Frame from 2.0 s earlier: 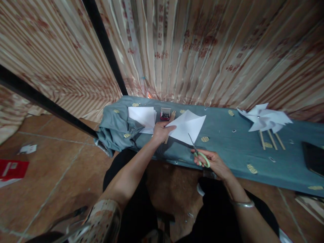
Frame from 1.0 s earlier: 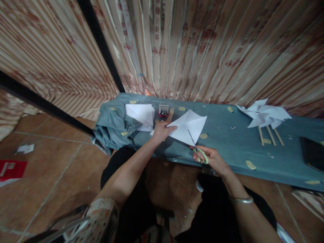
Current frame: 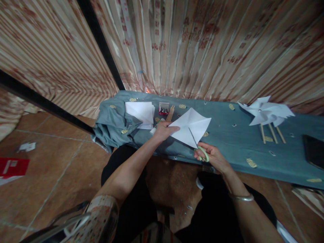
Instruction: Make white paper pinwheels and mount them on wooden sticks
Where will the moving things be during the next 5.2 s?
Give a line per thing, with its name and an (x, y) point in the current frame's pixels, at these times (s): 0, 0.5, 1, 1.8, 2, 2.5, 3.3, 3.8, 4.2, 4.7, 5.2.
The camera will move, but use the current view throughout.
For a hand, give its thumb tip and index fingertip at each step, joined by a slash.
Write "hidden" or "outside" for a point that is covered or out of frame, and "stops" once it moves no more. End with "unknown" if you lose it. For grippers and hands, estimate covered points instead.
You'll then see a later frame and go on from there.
creased white paper square: (190, 126) (190, 126) (190, 126) (191, 142) (191, 146) (206, 124) (191, 117) (178, 110) (181, 112) (184, 113) (184, 113)
green-handled scissors: (197, 147) (197, 147) (197, 147) (222, 135) (212, 137) (220, 127) (207, 128) (193, 147) (188, 146) stops
left hand: (180, 129)/(178, 127) (179, 129)/(178, 128) (179, 129)/(178, 128) (182, 138)/(181, 137) (183, 141)/(183, 139) (195, 135)/(185, 121) (191, 126)/(186, 119) (181, 118)/(175, 114) (184, 120)/(178, 116) (185, 122)/(179, 113) (184, 122)/(179, 118)
right hand: (195, 151)/(195, 147) (194, 151)/(195, 148) (193, 153)/(194, 149) (210, 143)/(215, 132) (204, 145)/(207, 135) (208, 130)/(214, 127) (198, 132)/(199, 129) (189, 153)/(185, 151) (184, 150)/(181, 150) stops

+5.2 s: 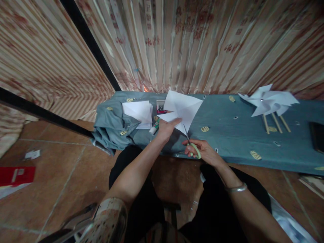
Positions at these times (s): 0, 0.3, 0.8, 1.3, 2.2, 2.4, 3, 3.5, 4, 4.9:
creased white paper square: (182, 110) (181, 110) (181, 110) (183, 112) (183, 111) (183, 112) (185, 112) (185, 112) (186, 113) (187, 115)
left hand: (183, 119)/(178, 115) (183, 119)/(178, 115) (183, 119)/(178, 112) (184, 120)/(179, 117) (186, 121)/(180, 117) (185, 121)/(180, 116) (186, 122)/(181, 117) (186, 123)/(181, 117) (186, 123)/(181, 118) (187, 124)/(182, 120)

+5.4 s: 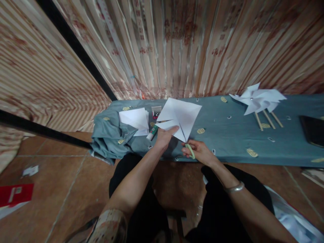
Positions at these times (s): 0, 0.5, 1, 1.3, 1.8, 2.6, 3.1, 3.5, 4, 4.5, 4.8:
creased white paper square: (178, 118) (172, 116) (188, 131) (194, 137) (198, 123) (176, 108) (170, 104) (173, 108) stops
green-handled scissors: (186, 143) (199, 144) (213, 127) (218, 125) (223, 121) (200, 123) (181, 133) stops
left hand: (180, 127)/(175, 122) (172, 125)/(167, 120) (181, 142)/(180, 140) (182, 142)/(185, 137) (181, 125)/(174, 115) (175, 115)/(171, 112) (171, 111)/(166, 110) (172, 114)/(169, 113) stops
right hand: (180, 153)/(182, 148) (196, 151)/(194, 149) (211, 128)/(203, 130) (206, 130)/(208, 131) (211, 122)/(215, 123) (200, 122)/(192, 125) (180, 137)/(173, 139) (180, 136)/(174, 139) (180, 136)/(174, 139) (179, 137)/(174, 139) (177, 138)/(174, 140)

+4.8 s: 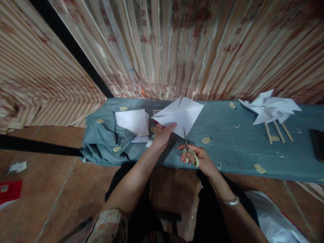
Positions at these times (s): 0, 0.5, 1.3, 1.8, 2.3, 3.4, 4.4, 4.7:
creased white paper square: (180, 115) (179, 116) (183, 121) (182, 122) (184, 123) stops
left hand: (179, 124)/(174, 120) (178, 123)/(173, 120) (179, 126)/(175, 124) (179, 126)/(176, 123) (181, 128)/(178, 124) (182, 130)/(179, 128) (183, 133)/(180, 130) (183, 133)/(180, 129)
right hand: (183, 153)/(178, 151) (181, 154)/(178, 151) (181, 152)/(179, 150) (181, 152)/(179, 151) (182, 151)/(181, 150) (181, 152)/(183, 152) stops

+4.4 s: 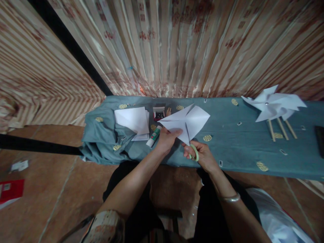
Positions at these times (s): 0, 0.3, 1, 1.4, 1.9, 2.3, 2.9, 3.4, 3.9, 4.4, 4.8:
creased white paper square: (186, 122) (185, 122) (184, 124) (172, 117) (192, 135) (199, 132) (193, 127) (181, 119) (177, 115) (180, 117) (179, 116)
green-handled scissors: (190, 142) (190, 143) (189, 144) (195, 151) (226, 133) (223, 130) (219, 132) (208, 136) (191, 149) stops
left hand: (184, 131)/(181, 127) (184, 131)/(180, 127) (183, 130)/(179, 126) (174, 123)/(170, 120) (188, 143)/(186, 135) (186, 129)/(191, 131) (194, 138)/(188, 129) (184, 127)/(179, 122) (181, 123)/(176, 119) (183, 126)/(177, 120) (182, 126)/(179, 123)
right hand: (182, 148)/(187, 154) (182, 149)/(185, 152) (183, 149)/(184, 153) (198, 159)/(188, 159) (212, 137)/(216, 131) (207, 136)/(211, 135) (204, 134)/(204, 130) (201, 139)/(197, 138) (189, 157)/(182, 154) (189, 156)/(183, 154) (188, 158)/(183, 156)

